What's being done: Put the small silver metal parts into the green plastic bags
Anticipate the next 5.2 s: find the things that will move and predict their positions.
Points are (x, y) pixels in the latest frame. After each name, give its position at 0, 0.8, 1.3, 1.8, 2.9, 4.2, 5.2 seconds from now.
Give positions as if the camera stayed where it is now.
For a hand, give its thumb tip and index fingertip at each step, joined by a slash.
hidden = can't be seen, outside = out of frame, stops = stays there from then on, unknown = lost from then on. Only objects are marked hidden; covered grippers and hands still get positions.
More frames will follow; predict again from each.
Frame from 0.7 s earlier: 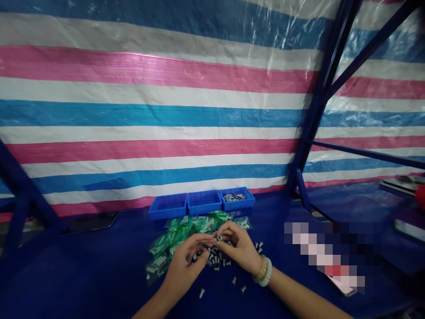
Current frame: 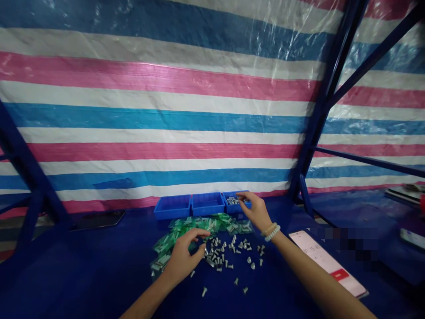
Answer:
small silver screw: hidden hidden (217, 246) (221, 248) (238, 190) hidden hidden
left hand: (202, 245)/(211, 238) (209, 251)/(212, 253) (213, 250)/(214, 249) (218, 254)/(217, 251) (207, 286)/(211, 271) (211, 267)/(210, 238) (221, 263)/(216, 239)
right hand: (241, 202)/(235, 197) (232, 227)/(227, 224) (218, 249)/(214, 243) (220, 252)/(219, 249) (241, 193)/(238, 191) (246, 257)/(242, 241) (223, 246)/(218, 232)

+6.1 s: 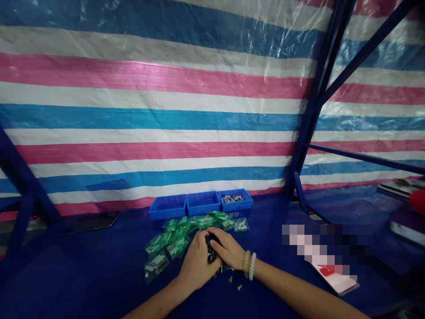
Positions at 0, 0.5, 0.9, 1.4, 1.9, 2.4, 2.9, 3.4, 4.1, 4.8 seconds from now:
pile of small silver screws: (212, 251) (216, 257) (214, 260) stops
blue plastic bin: (167, 207) (167, 207) (167, 207) (167, 207) (167, 207) (167, 207) (167, 207) (167, 207) (163, 217) (163, 216)
blue plastic bin: (203, 203) (203, 203) (203, 203) (203, 203) (203, 203) (203, 203) (203, 203) (203, 203) (204, 212) (205, 211)
blue bin full of screws: (235, 199) (235, 199) (235, 199) (235, 199) (235, 199) (235, 199) (235, 199) (236, 199) (243, 208) (241, 208)
small silver screw: hidden hidden hidden (210, 230) (210, 234) (212, 238) (207, 196) hidden hidden hidden
left hand: (215, 255)/(213, 236) (215, 268)/(211, 242) (197, 231)/(196, 215) (204, 237)/(204, 225) (210, 238)/(210, 233) (211, 242)/(212, 241) (203, 200)/(204, 191) (191, 209)/(191, 209) (192, 222)/(193, 216) (172, 222)/(177, 217)
right hand: (211, 242)/(204, 232) (217, 249)/(205, 236) (215, 240)/(206, 245) (214, 229)/(209, 230) (214, 234)/(211, 234) (213, 232)/(215, 242) (224, 217)/(220, 225) (222, 207)/(215, 202) (230, 215)/(219, 208) (234, 256)/(233, 257)

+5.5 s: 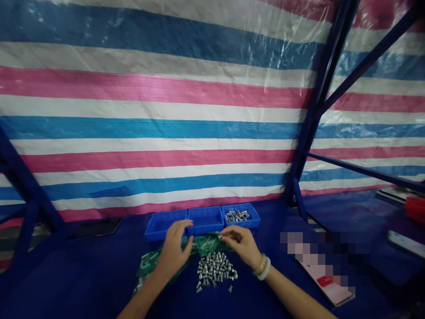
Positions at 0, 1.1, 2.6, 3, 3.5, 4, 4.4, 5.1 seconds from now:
small silver screw: (220, 237) (207, 218) hidden hidden hidden hidden hidden hidden
left hand: (191, 237)/(194, 228) (204, 218)/(209, 215) (212, 260)/(212, 252) (212, 251)/(213, 249) (201, 248)/(206, 249) (197, 266)/(201, 268) (207, 260)/(206, 260) (212, 263)/(210, 259)
right hand: (220, 238)/(219, 236) (252, 231)/(251, 232) (215, 256)/(213, 257) (215, 251)/(213, 258) (227, 237)/(220, 238) (223, 243)/(216, 246) (213, 262)/(208, 256) (214, 254)/(213, 262)

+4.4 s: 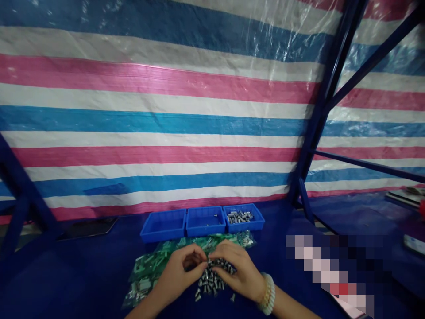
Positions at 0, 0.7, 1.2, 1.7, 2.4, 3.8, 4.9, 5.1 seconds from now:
small silver screw: (208, 260) (212, 262) (210, 218) hidden hidden hidden hidden hidden
left hand: (207, 264)/(206, 264) (213, 268)/(211, 263) (205, 224)/(206, 218) (197, 268)/(202, 268) (196, 272)/(203, 271) (211, 262)/(212, 261) (203, 244)/(203, 243) (204, 242)/(204, 243)
right hand: (214, 266)/(208, 260) (215, 258)/(214, 267) (223, 245)/(218, 254) (223, 250)/(216, 251) (220, 257)/(212, 257) (216, 262)/(212, 269) (218, 261)/(214, 261) (212, 257)/(211, 257)

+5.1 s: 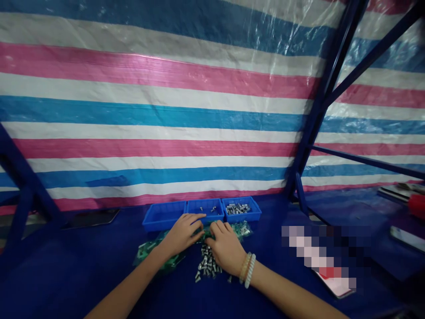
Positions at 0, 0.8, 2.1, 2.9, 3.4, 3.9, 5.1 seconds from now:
small silver screw: hidden hidden (213, 254) (209, 208) hidden hidden hidden
left hand: (203, 231)/(202, 232) (194, 253)/(197, 256) (214, 255)/(212, 254) (207, 212)/(209, 207) (200, 249)/(206, 249) (201, 252)/(205, 253) (216, 252)/(214, 248)
right hand: (210, 245)/(209, 245) (218, 238)/(214, 240) (215, 253)/(213, 253) (220, 243)/(213, 247) (224, 239)/(217, 244) (222, 241)/(217, 246) (219, 248)/(217, 252)

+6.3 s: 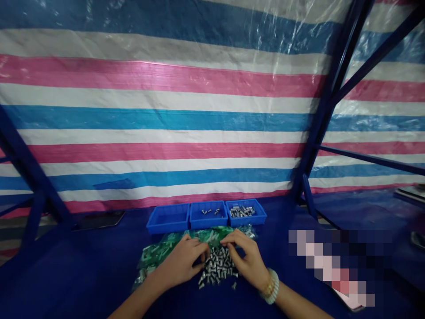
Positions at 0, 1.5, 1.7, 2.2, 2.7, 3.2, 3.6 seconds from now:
left hand: (200, 264)/(208, 261) (224, 263)/(220, 255) (222, 260)/(220, 257) (208, 215)/(212, 206) (205, 264)/(212, 259) (202, 259)/(210, 259) (214, 252)/(218, 248)
right hand: (230, 244)/(221, 247) (225, 255)/(223, 255) (225, 255)/(221, 261) (226, 255)/(217, 253) (227, 254)/(219, 253) (226, 254)/(217, 254) (228, 251)/(219, 248)

